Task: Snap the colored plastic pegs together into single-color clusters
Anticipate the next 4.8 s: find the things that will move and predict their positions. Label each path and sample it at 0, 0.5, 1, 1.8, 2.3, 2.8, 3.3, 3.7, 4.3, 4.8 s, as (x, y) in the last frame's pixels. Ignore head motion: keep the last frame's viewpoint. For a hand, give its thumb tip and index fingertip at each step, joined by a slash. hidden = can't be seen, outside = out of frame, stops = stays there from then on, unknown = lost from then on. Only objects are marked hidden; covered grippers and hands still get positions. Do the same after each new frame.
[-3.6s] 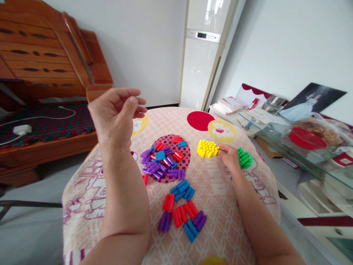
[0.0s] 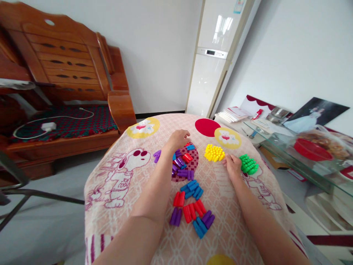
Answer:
blue peg piece: (190, 148) (192, 151) (199, 165) stops
left hand: (188, 139)/(189, 136) (189, 149)/(187, 145) (187, 160)/(190, 153) (214, 174)/(214, 171) (174, 164)/(176, 162) (189, 158)/(189, 158) (208, 170)/(213, 165) (209, 174)/(215, 165) (212, 176)/(217, 166) (173, 154)/(174, 149)
right hand: (227, 154)/(225, 162) (231, 168)/(225, 171) (225, 170)/(225, 177) (215, 175)/(210, 173) (220, 171)/(218, 171) (219, 171)/(217, 172) (218, 171)/(217, 172) (220, 170)/(218, 175) (217, 172)/(216, 170) (217, 172)/(216, 170)

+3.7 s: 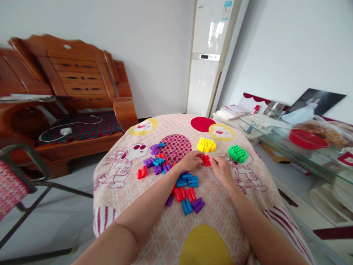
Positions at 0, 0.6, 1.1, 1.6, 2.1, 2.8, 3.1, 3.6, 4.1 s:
red peg piece: hidden (161, 157) (161, 157) (166, 160) (188, 146) (200, 155) (200, 159) hidden hidden
left hand: (200, 163)/(206, 156) (202, 165)/(208, 156) (166, 146)/(168, 142) (163, 159)/(164, 158) (184, 145)/(183, 143) (198, 156)/(198, 154) (197, 161)/(200, 159) (196, 161)/(200, 161) (196, 157)/(200, 156)
right hand: (210, 159)/(210, 164) (207, 162)/(208, 161) (207, 161)/(208, 161) (208, 161)/(209, 160) (211, 157)/(209, 159) (220, 151)/(218, 154) (213, 154)/(212, 157) (212, 155)/(213, 163) (213, 155)/(215, 163)

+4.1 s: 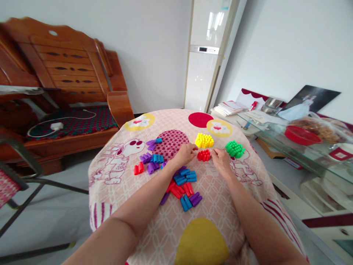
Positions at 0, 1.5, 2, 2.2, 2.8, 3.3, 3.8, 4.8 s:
red peg piece: (178, 191) (178, 191) (178, 191) (178, 191) (178, 191) (178, 191) (198, 163) (198, 155)
left hand: (194, 153)/(198, 152) (206, 154)/(207, 153) (196, 154)/(200, 149) (196, 156)/(202, 151) (196, 156)/(203, 152) (194, 153)/(199, 148) (197, 152)/(201, 150) (200, 160)/(198, 155)
right hand: (211, 150)/(213, 158) (207, 158)/(204, 156) (214, 155)/(215, 160) (213, 153)/(214, 159) (210, 154)/(211, 159) (180, 194)/(183, 192) (200, 162)/(204, 170) (217, 151)/(215, 156)

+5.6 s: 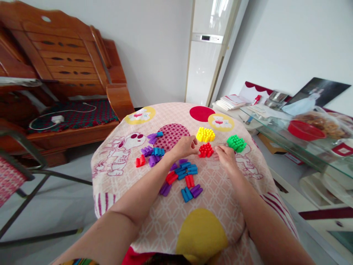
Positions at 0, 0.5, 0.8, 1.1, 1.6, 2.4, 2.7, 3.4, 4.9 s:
red peg piece: (141, 161) (141, 161) (141, 161) (141, 161) (141, 161) (141, 161) (141, 161) (141, 161) (197, 137)
red peg piece: (190, 181) (186, 179) (195, 163) (201, 157) (195, 140) (198, 146) hidden hidden hidden
left hand: (197, 152)/(196, 146) (192, 146)/(192, 145) (198, 147)/(199, 148) (204, 158)/(204, 159) (194, 141)/(195, 138) (196, 147)/(203, 144) (196, 149)/(200, 145) (150, 151)/(147, 147) (197, 138)/(197, 136)
right hand: (215, 147)/(213, 151) (185, 185)/(192, 184) (197, 166)/(200, 168) (204, 159)/(205, 158) (214, 149)/(214, 150) (214, 150)/(214, 152) (215, 150)/(213, 152) (217, 149)/(216, 150) (216, 150)/(214, 152)

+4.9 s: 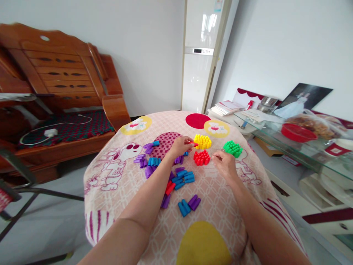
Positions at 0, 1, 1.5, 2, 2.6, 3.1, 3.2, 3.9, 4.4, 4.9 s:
red peg piece: (170, 188) (170, 188) (170, 188) (170, 188) (167, 189) (182, 169) (196, 160) hidden hidden hidden
left hand: (194, 146)/(194, 143) (192, 143)/(193, 142) (191, 150)/(194, 147) (183, 144)/(187, 140) (172, 129)/(172, 127) (176, 132)/(177, 130) (177, 132)/(178, 130) (180, 134)/(181, 133) stops
right hand: (213, 157)/(211, 159) (213, 156)/(211, 159) (212, 157)/(210, 160) (209, 159)/(207, 162) (170, 188)/(169, 191) (184, 176)/(184, 172) (196, 167)/(197, 163) (213, 155)/(205, 150) (210, 151)/(206, 147) (210, 150)/(206, 147)

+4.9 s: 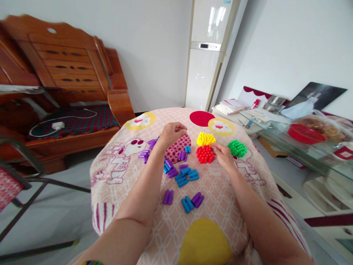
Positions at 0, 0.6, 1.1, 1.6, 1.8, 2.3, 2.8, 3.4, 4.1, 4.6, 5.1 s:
left hand: (184, 132)/(186, 131) (169, 128)/(170, 127) (175, 131)/(177, 130) (198, 155)/(201, 150) (199, 153)/(203, 148) (191, 153)/(193, 152) (193, 152)/(195, 152) (197, 150)/(198, 147) (203, 164)/(202, 153) (203, 165)/(205, 150) (199, 161)/(201, 146)
right hand: (214, 148)/(210, 145) (203, 160)/(197, 157) (206, 158)/(201, 158) (216, 155)/(212, 153) (216, 155)/(212, 152) (216, 155)/(212, 152) (198, 168)/(196, 167) (208, 163)/(207, 164) (208, 163)/(208, 158) (205, 163)/(208, 149) (209, 165)/(216, 148)

